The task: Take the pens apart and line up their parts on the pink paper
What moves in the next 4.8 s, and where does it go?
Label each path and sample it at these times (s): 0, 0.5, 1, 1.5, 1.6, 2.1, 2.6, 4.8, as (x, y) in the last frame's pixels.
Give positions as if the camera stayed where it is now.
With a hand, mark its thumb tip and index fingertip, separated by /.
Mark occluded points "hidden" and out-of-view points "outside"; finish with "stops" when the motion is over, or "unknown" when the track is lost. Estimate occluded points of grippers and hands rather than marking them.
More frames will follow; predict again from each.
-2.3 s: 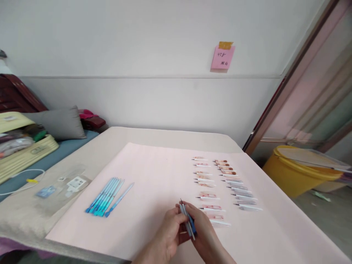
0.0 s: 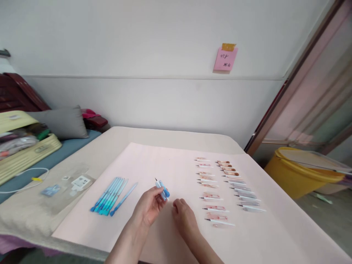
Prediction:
blue pen: (162, 189) (164, 192) (184, 209) (188, 215) (188, 215) (188, 216) (176, 202) (183, 155)
left hand: (164, 187)/(162, 186) (166, 190)/(165, 190) (186, 209)/(187, 204) (190, 215)/(191, 210) (190, 215)/(191, 210) (190, 216)/(191, 211) (179, 200)/(180, 198) (177, 149)/(176, 150)
right hand: (177, 209)/(173, 209) (175, 198)/(174, 201) (190, 193)/(192, 196) (189, 196)/(192, 198) (189, 196)/(191, 198) (191, 195)/(190, 202) (185, 202)/(181, 195) unknown

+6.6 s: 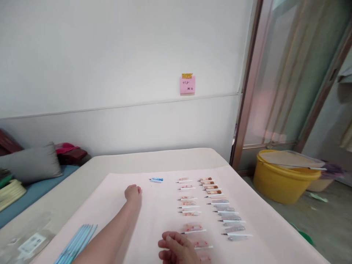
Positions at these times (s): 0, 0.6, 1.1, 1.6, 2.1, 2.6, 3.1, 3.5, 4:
blue pen: (86, 243) (86, 243) (109, 258) (129, 256) (131, 256) (132, 255) (131, 252) (134, 246) (140, 238)
left hand: (139, 181)/(138, 181) (125, 254)/(122, 230) (116, 238)/(118, 236) (132, 236)/(136, 237) (135, 237)/(136, 241) (132, 235)/(136, 236) (126, 231)/(126, 236) (122, 230)/(120, 233) (123, 231)/(122, 234)
right hand: (165, 234)/(165, 236) (155, 247)/(156, 248) (145, 253)/(147, 256) (138, 258)/outside (141, 261)/outside (142, 261)/outside (148, 260)/(144, 256) (155, 251)/(154, 244) (159, 243)/(159, 237)

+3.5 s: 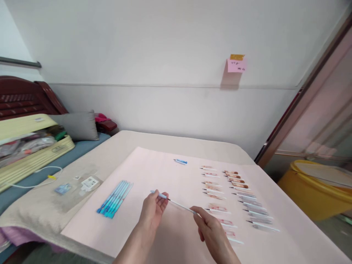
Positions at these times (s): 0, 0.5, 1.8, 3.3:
blue pen: (177, 204) (182, 200) (195, 224) (177, 200)
left hand: (160, 191)/(159, 193) (162, 192)/(161, 193) (197, 219)/(197, 215) (171, 196)/(170, 196)
right hand: (195, 213)/(190, 208) (197, 208)/(192, 205) (193, 212)/(188, 213) (184, 204)/(186, 200)

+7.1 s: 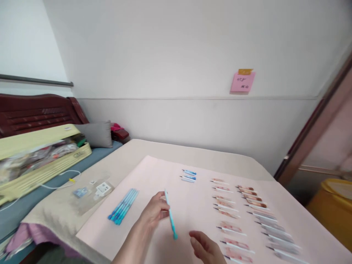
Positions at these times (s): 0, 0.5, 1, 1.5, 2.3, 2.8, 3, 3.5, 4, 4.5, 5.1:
turquoise pen: (171, 215) (190, 222) (191, 222) (191, 222) (187, 220) (185, 222) (184, 223) (193, 221) (191, 221) (177, 209) (198, 231)
left hand: (167, 208)/(169, 196) (186, 210)/(187, 208) (186, 209)/(186, 209) (184, 208)/(184, 208) (180, 202)/(184, 206) (179, 203)/(178, 200) (172, 198)/(171, 197) (180, 205)/(180, 206) (192, 220)/(190, 220) (177, 206)/(175, 206) (202, 238)/(204, 234)

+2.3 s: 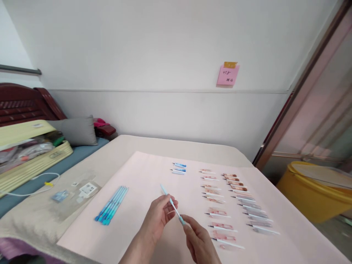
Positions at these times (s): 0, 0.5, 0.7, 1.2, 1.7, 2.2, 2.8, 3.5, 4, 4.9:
turquoise pen: (177, 213) (175, 215) (174, 216) (183, 212) (181, 213) (167, 203) (188, 222) (189, 223) (188, 222) (175, 210)
left hand: (170, 195)/(174, 199) (169, 196)/(168, 194) (163, 192)/(161, 191) (170, 198)/(171, 199) (182, 211)/(180, 212) (168, 199)/(165, 200) (192, 226)/(194, 223) (195, 226)/(194, 223) (194, 222)/(195, 224) (182, 210)/(181, 210)
right hand: (183, 221)/(178, 222) (184, 223)/(177, 220) (184, 226)/(178, 223) (191, 217)/(183, 214) (187, 221)/(182, 215) (188, 218)/(183, 215) (190, 216)/(185, 219) (194, 218)/(186, 214) (193, 212)/(186, 213) (183, 215)/(182, 212)

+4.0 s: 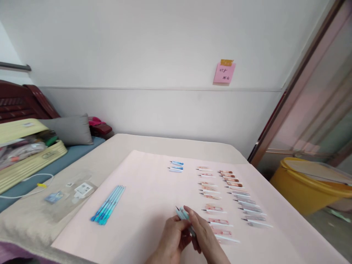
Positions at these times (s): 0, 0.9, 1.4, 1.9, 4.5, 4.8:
turquoise pen: (185, 219) (171, 208) (170, 188) (171, 176) (175, 175) (175, 175)
turquoise pen: (114, 206) (114, 206) (114, 206) (114, 206) (163, 210) (181, 214)
left hand: (191, 219)/(192, 220) (179, 207)/(178, 207) (168, 199)/(165, 200) (167, 196)/(164, 197) (160, 199)/(161, 192) (176, 202)/(178, 198)
right hand: (190, 209)/(183, 210) (181, 213)/(179, 209) (179, 193)/(182, 190) (177, 177)/(178, 175) (179, 219)/(176, 221) (185, 213)/(180, 224)

